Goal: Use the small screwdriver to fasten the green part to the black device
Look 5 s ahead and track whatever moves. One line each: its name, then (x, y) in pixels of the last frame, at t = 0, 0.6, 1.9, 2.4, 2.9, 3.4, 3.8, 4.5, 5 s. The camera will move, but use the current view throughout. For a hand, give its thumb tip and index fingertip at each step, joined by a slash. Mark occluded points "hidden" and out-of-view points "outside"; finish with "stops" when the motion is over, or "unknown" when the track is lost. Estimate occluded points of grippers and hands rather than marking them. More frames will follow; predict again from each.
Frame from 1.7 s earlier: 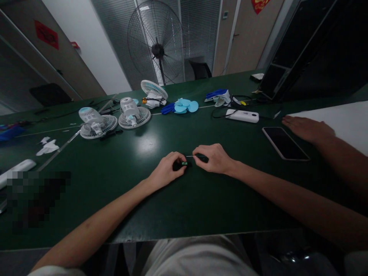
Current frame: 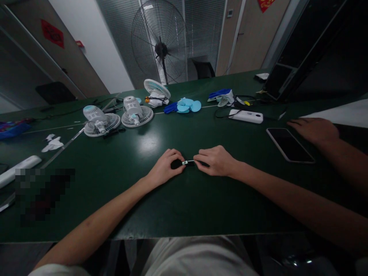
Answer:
small screwdriver: (199, 162) (202, 157) stops
small black device: (178, 163) (178, 160) (184, 162) (184, 162) (132, 142) (110, 149) (113, 150) (113, 153) (113, 155)
small green circuit board: (185, 163) (187, 171) hidden hidden hidden hidden hidden hidden hidden
left hand: (184, 167)/(185, 164) (182, 163)/(182, 160) (118, 148)/(117, 149) (159, 155)/(163, 149) (136, 145)/(136, 141) (115, 148)/(112, 148) (116, 148)/(113, 150) (116, 151)/(114, 149) (116, 153)/(114, 151)
right hand: (197, 164)/(194, 162) (199, 157)/(196, 155) stops

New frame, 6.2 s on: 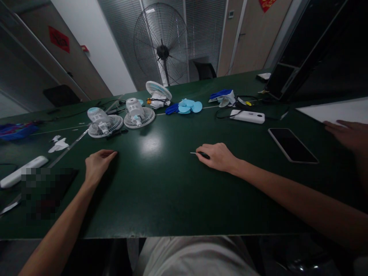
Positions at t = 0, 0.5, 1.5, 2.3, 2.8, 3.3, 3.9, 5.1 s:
small screwdriver: (203, 154) (202, 154) (202, 158) (195, 162) (198, 163) (196, 160) (203, 153) (202, 153)
small black device: (114, 154) (114, 152) (181, 164) (177, 163) (178, 164) (179, 164) (137, 157) (115, 151)
left hand: (118, 153)/(114, 154) (116, 152)/(116, 152) (186, 167)/(189, 163) (185, 166)/(186, 165) (185, 167)/(186, 164) (185, 167)/(186, 164) (139, 159)/(142, 156) (110, 150)/(109, 149)
right hand: (198, 156)/(196, 154) (198, 156)/(196, 153) (199, 160)/(197, 159) (192, 164)/(189, 162) (196, 164)/(193, 163) (193, 162)/(189, 159) (199, 154)/(196, 151) (198, 155)/(195, 153)

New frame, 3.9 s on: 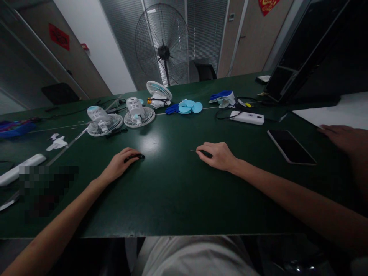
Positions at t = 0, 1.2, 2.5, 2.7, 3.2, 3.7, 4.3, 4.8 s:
small black device: (137, 156) (115, 150) (114, 150) (114, 149) (113, 149) (116, 148) stops
left hand: (138, 159)/(142, 155) (110, 149)/(108, 148) (117, 151)/(115, 147) (117, 151)/(115, 148) (117, 148)/(115, 147) (117, 151)/(119, 150) (117, 148)/(117, 146) (116, 150)/(120, 146)

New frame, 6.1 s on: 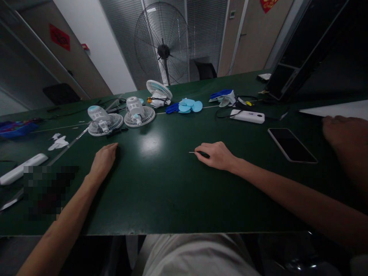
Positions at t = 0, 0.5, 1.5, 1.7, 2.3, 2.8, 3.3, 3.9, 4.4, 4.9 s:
small screwdriver: (201, 153) (201, 153) (201, 153) (201, 153) (202, 154) (203, 157) (205, 159) (199, 160) (200, 160) (203, 150)
small black device: (116, 146) (114, 147) (110, 147) (110, 147) (139, 150) (183, 162) (180, 162) (180, 162) (180, 162) (177, 158)
left hand: (117, 150)/(120, 144) (115, 149)/(115, 141) (111, 146)/(110, 145) (110, 146)/(108, 145) (140, 150)/(140, 149) (188, 165)/(190, 161) (185, 166)/(187, 162) (186, 165)/(185, 163) (186, 165)/(184, 163) (180, 159)/(179, 157)
right hand: (198, 155)/(195, 153) (198, 155)/(195, 153) (198, 156)/(195, 153) (198, 155)/(195, 153) (198, 156)/(195, 153) (199, 159)/(197, 158) (203, 162)/(201, 161) (198, 162)/(195, 160) (198, 163)/(194, 160) (201, 152)/(198, 148)

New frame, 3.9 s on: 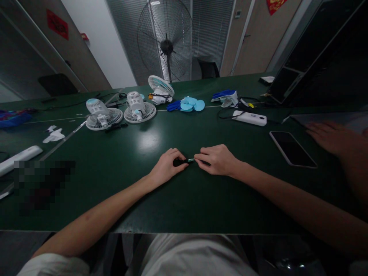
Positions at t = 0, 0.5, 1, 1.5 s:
small screwdriver: (200, 160) (201, 160) (205, 150) (206, 148)
small black device: (181, 161) (181, 161) (178, 157) (175, 152)
left hand: (187, 165)/(186, 162) (186, 165)/(185, 163) (180, 158)/(180, 156) (182, 179)/(192, 164)
right hand: (199, 162)/(196, 159) (199, 162)/(195, 159) (202, 151)/(199, 148) (202, 149)/(200, 147)

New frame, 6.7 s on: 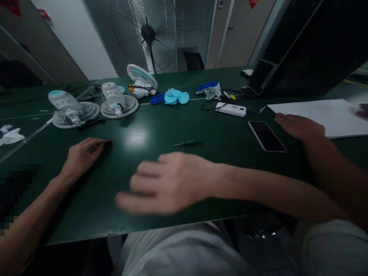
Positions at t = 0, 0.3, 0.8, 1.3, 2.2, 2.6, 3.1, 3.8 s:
small screwdriver: (189, 143) (187, 143) (191, 148) (190, 151) (187, 149) (186, 150) (195, 137) (195, 135)
small black device: (106, 145) (145, 153) (164, 153) (162, 152) (162, 151) (162, 151) (132, 149) (99, 143)
small green circuit board: hidden hidden (171, 154) (171, 152) (168, 152) (166, 166) (166, 166) hidden
left hand: (105, 147)/(107, 142) (149, 155)/(155, 152) (168, 159)/(172, 150) (169, 156)/(170, 153) (169, 156)/(171, 152) (169, 156)/(171, 152) (137, 152)/(139, 147) (155, 175)/(169, 168)
right hand: (247, 136)/(243, 116) (190, 148)/(183, 139) (189, 152)/(185, 147) (188, 155)/(183, 151) (185, 153)/(180, 149) (183, 154)/(177, 148) (192, 140)/(189, 134) (193, 138)/(192, 133)

